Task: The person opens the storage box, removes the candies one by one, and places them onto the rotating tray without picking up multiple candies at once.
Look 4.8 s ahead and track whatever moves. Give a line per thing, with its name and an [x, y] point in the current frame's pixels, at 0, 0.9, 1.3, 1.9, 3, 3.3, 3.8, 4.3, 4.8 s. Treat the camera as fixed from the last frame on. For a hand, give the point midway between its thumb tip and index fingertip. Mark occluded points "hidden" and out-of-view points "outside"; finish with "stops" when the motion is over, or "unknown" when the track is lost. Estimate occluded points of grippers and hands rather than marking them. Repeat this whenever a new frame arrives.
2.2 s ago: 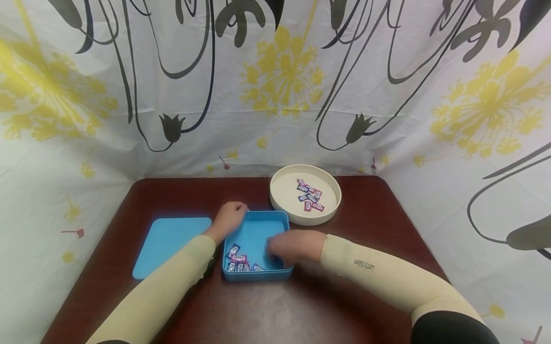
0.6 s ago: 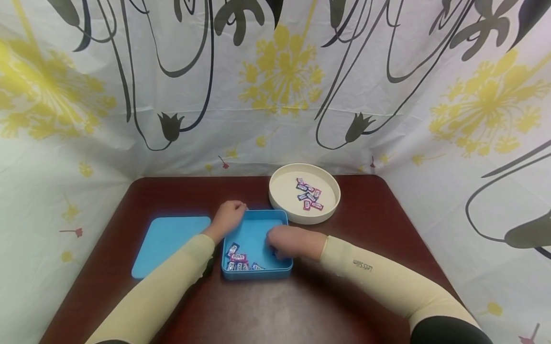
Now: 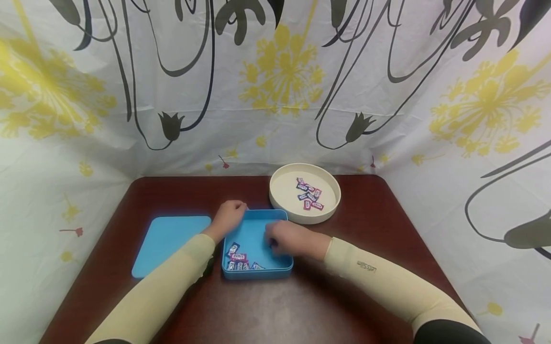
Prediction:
blue and white wrapped candy: [273, 245] [286, 202] [292, 199] [297, 197] [295, 206] stops
right hand: [274, 247] [289, 203] [297, 199] [302, 197] [301, 206] [299, 201] [282, 207] [265, 259] [259, 270]

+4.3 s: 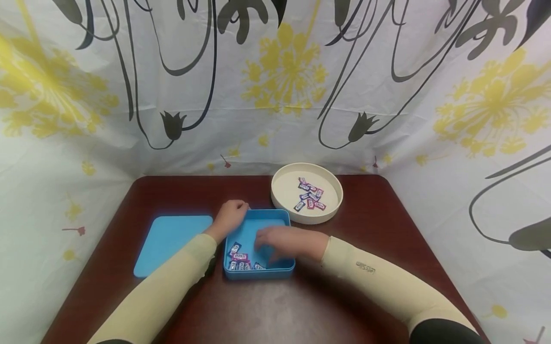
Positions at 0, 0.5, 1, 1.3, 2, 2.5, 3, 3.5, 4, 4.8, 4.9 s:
blue and white wrapped candy: [259, 267] [259, 267] [260, 263] [260, 259] [259, 257] [260, 256] [260, 251] [261, 244] [271, 225] [292, 192] [293, 191]
right hand: [266, 259] [261, 270] [261, 267] [261, 265] [260, 263] [260, 263] [261, 258] [263, 248] [272, 228] [297, 194] [297, 192]

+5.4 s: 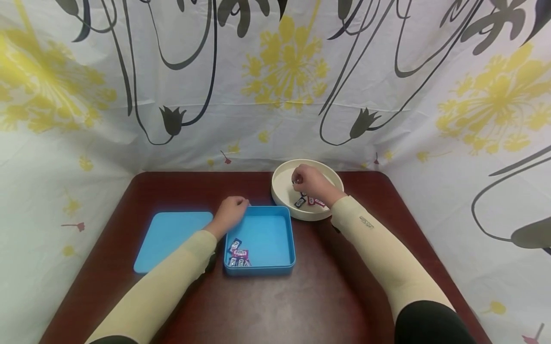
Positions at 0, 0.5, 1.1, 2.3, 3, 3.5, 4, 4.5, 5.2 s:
blue and white wrapped candy: [296, 182] [296, 187] [294, 192] hidden [295, 196] stops
right hand: [299, 184] [299, 190] [298, 196] [291, 193] [248, 237] [242, 250] stops

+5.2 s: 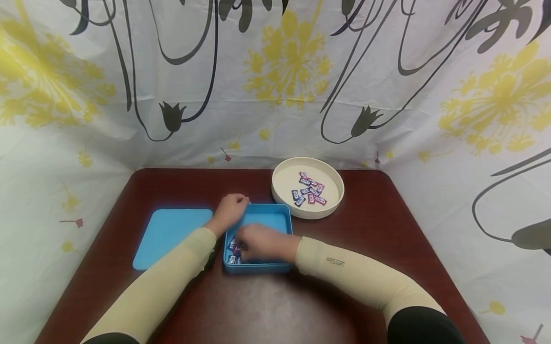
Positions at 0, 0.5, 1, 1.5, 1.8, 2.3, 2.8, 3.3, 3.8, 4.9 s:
pink and white wrapped candy: [238, 251] [244, 240] [267, 208] [286, 189] [291, 180] [295, 174] [298, 174] [298, 181] [299, 185] hidden
right hand: [243, 251] [251, 241] [272, 209] [292, 192] [300, 184] [303, 177] [305, 177] [304, 185] [306, 188] [299, 187]

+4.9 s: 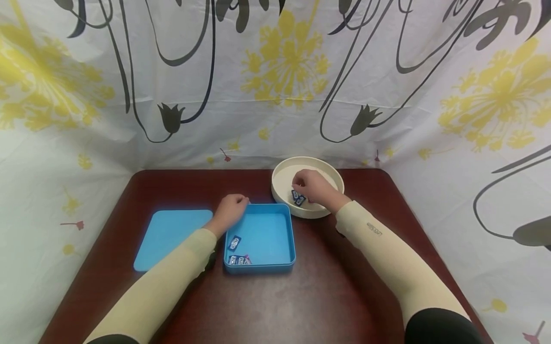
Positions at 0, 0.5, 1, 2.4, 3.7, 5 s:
blue and white wrapped candy: [234, 243] [234, 243] [234, 243] [235, 245] [238, 241] [262, 210]
right hand: [298, 187] [281, 197] [246, 237] [242, 250] [244, 247] [265, 212]

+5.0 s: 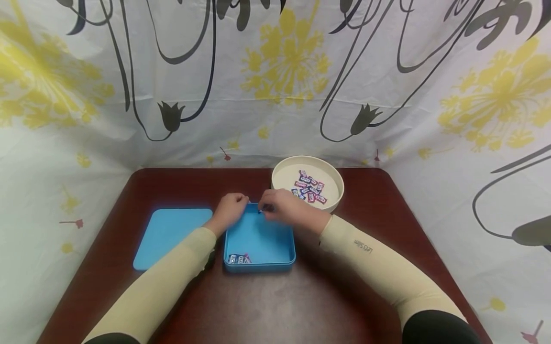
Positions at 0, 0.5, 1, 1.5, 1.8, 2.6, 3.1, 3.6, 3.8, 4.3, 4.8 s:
blue and white wrapped candy: [263, 209] [283, 183] [292, 168] [297, 165] [298, 161] [294, 174] [294, 179] stops
right hand: [265, 211] [288, 184] [298, 170] [303, 166] [304, 163] [301, 175] [300, 179] [302, 178] [300, 175] [290, 180] [260, 211]

